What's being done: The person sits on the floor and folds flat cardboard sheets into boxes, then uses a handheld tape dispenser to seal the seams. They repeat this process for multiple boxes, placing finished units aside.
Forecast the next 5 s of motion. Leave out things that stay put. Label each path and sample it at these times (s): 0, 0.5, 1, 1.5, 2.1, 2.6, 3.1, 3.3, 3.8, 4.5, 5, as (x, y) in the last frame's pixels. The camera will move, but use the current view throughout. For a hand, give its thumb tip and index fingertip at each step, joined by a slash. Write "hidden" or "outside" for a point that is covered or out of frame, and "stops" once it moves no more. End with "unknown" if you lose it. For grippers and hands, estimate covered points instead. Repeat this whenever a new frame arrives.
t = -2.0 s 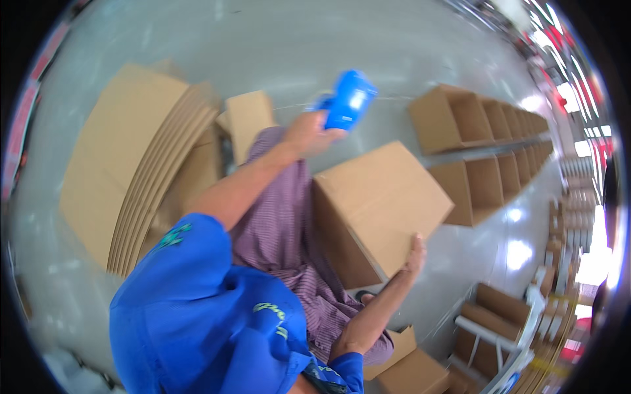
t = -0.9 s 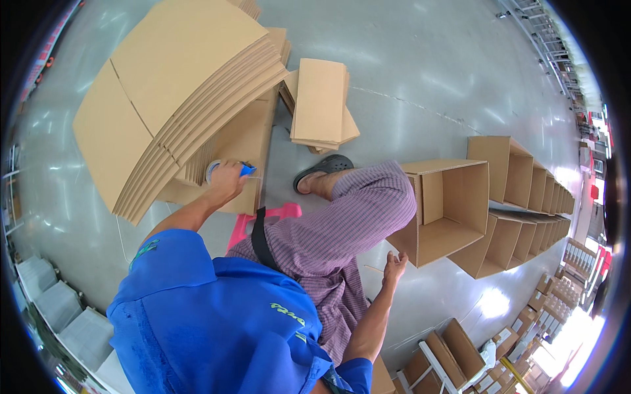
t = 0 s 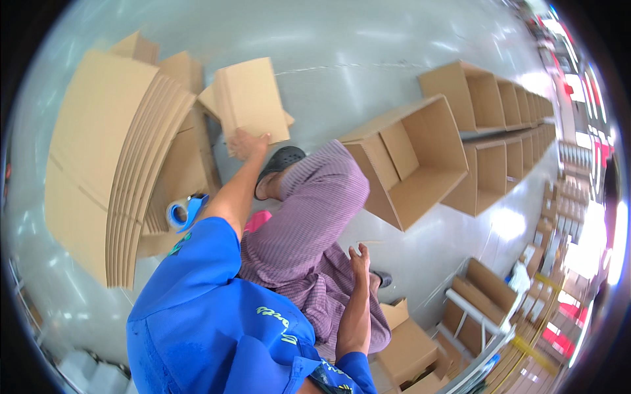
cardboard box: (406, 163) (406, 163) (406, 163) (406, 163) (406, 163) (406, 163) (406, 163) (406, 163) (406, 163) (406, 163) (403, 136)
small cardboard insert sheet: (253, 100) (256, 101) (255, 106) (250, 105) (247, 97) (243, 95) (245, 96) (247, 96) (247, 80) (412, 147) (407, 161)
left hand: (268, 137)/(239, 132) (258, 131)/(229, 128) (276, 138)/(246, 116) (270, 133)/(245, 113) (287, 124)/(277, 97) (280, 125)/(282, 111) (257, 122)/(230, 117) (259, 120)/(227, 115) (248, 118)/(234, 120) (401, 131)/(396, 117) (345, 116)/(332, 103)
right hand: (350, 247)/(360, 244) (348, 249)/(356, 248) (342, 253)/(350, 253) (336, 254)/(344, 254) (335, 260)/(344, 259) (338, 261)/(345, 258) (344, 253)/(351, 251) (343, 250)/(349, 248) (340, 258)/(347, 257) (398, 219)/(401, 225) (385, 197)/(393, 194)

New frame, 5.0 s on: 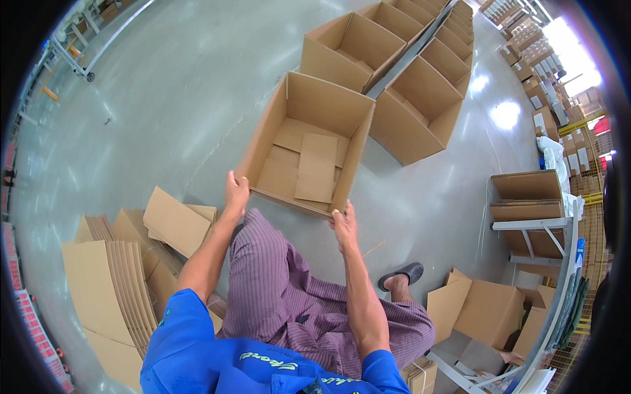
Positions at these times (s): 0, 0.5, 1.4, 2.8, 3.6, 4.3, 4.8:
cardboard box: (308, 146) (293, 110) (307, 95) (326, 80) stops
small cardboard insert sheet: (317, 167) (301, 134) (322, 107) hidden hidden hidden hidden
foldable cardboard box: (96, 310) (96, 310) (96, 310) (105, 328) (108, 325) (108, 328) (83, 340)
left hand: (247, 174)/(236, 171) (271, 144)/(251, 138) (301, 108)/(288, 108) (148, 321)/(134, 318) (162, 368)/(155, 381) (162, 353)/(167, 362) (87, 343)/(89, 341)
right hand: (334, 210)/(344, 199) (324, 234)/(328, 230) (322, 291)/(325, 291) (335, 274)/(335, 272) (347, 274)/(347, 277) (345, 265)/(346, 260) (335, 252)/(336, 245)

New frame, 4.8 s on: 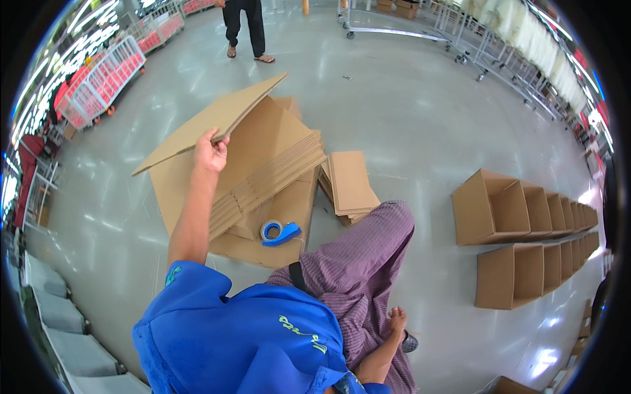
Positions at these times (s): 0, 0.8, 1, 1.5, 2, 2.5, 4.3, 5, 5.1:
foldable cardboard box: (210, 123) (399, 116) (422, 149) (451, 285) (423, 307) (420, 302) (431, 316) (392, 317) (393, 312)
left hand: (215, 127)/(216, 130) (293, 42)/(292, 59) (328, 38)/(335, 58) (439, 180)/(439, 188) (382, 299)/(381, 299) (374, 307)/(378, 304) (329, 209)/(330, 210) (409, 301)/(418, 277) (405, 299)/(413, 272)
right hand: (394, 306)/(396, 304) (430, 207)/(474, 196) (445, 223)/(460, 214) (466, 313)/(481, 313) (426, 323)/(437, 325) (418, 322)/(427, 328) (450, 316)/(458, 322) (406, 302)/(410, 305) (402, 303)/(405, 301)

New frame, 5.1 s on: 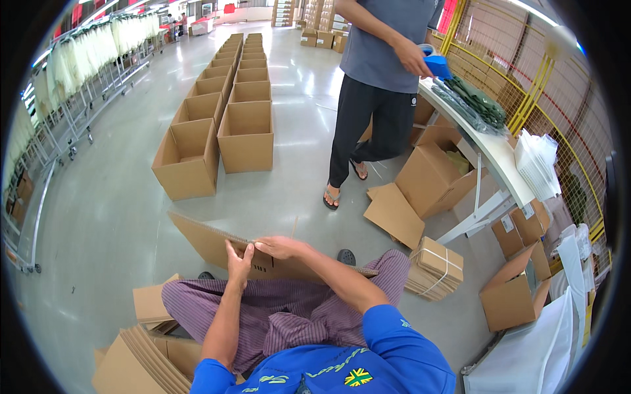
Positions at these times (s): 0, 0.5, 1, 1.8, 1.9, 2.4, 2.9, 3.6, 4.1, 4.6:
foldable cardboard box: (261, 255) (252, 258) (256, 252) (260, 255) (256, 256) (245, 278) (232, 277) (253, 276) stops
left hand: (251, 245)/(230, 240) (252, 256)/(221, 249) (249, 254)/(222, 249) (225, 290)/(208, 264) (223, 292)/(203, 269) (232, 285)/(198, 280) (194, 259)/(187, 244) (191, 264)/(182, 252) (170, 265)/(172, 261) (172, 270)/(168, 267)
right hand: (256, 247)/(256, 244) (260, 252)/(258, 254) (273, 249)/(274, 241) (299, 220)/(297, 208) (293, 225)/(289, 211) (267, 271)/(255, 261) (293, 285)/(280, 276) (340, 283)/(352, 274) (341, 277)/(360, 263) (338, 270)/(360, 260)

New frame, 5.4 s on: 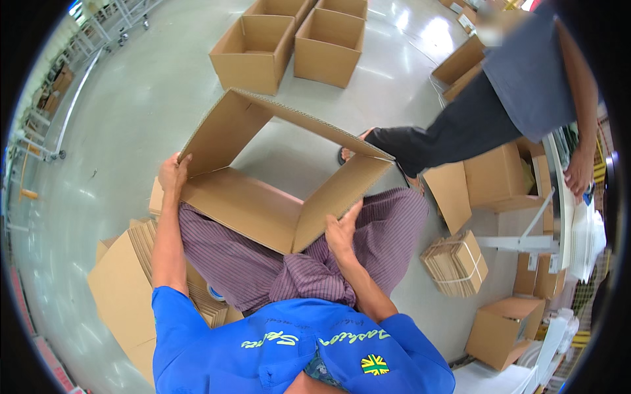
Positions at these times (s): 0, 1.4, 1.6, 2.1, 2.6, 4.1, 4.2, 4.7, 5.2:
foldable cardboard box: (279, 169) (296, 132) (299, 134) (301, 142) (310, 146) (314, 146) (317, 151) (322, 156) (326, 164)
left hand: (188, 156)/(185, 156) (232, 133)/(231, 124) (234, 136)/(234, 129) (236, 147)/(231, 126) (273, 164)/(261, 128) (323, 210)/(306, 200) (338, 216)/(320, 206) (348, 189)/(333, 181) (312, 165)/(298, 150)
right hand: (329, 209)/(360, 191) (377, 136)/(383, 117) (375, 143)/(384, 124) (376, 186)/(383, 163) (333, 206)/(346, 177) (308, 176)/(301, 161) (317, 182)/(309, 167) (325, 162)/(319, 161) (360, 105)/(366, 111)

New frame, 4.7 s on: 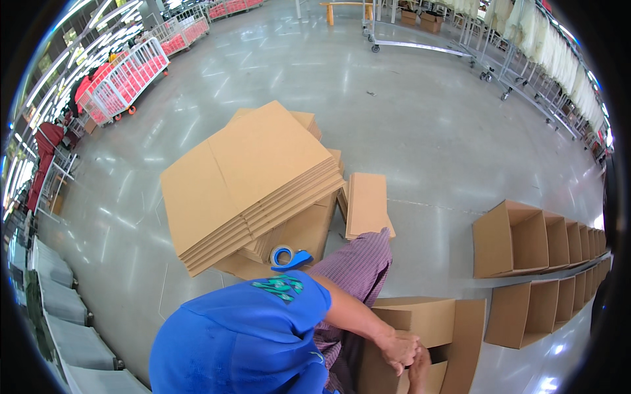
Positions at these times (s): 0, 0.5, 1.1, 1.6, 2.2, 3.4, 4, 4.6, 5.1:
foldable cardboard box: (424, 347) (417, 350) (391, 360) (387, 355) (392, 356) (384, 348) (383, 355) (382, 350) (389, 358)
left hand: (394, 375)/(401, 360) (415, 337)/(429, 322) (423, 319)/(424, 310) (401, 315)/(400, 309) (414, 304)/(402, 311) (411, 298)/(394, 296) (418, 315)/(431, 302) (412, 353)/(426, 341) (356, 311)/(359, 308)
right hand: (419, 349)/(419, 343) (471, 369)/(466, 374) (394, 372)/(400, 371) outside outside outside outside outside/(388, 393) (395, 378)/(398, 378)

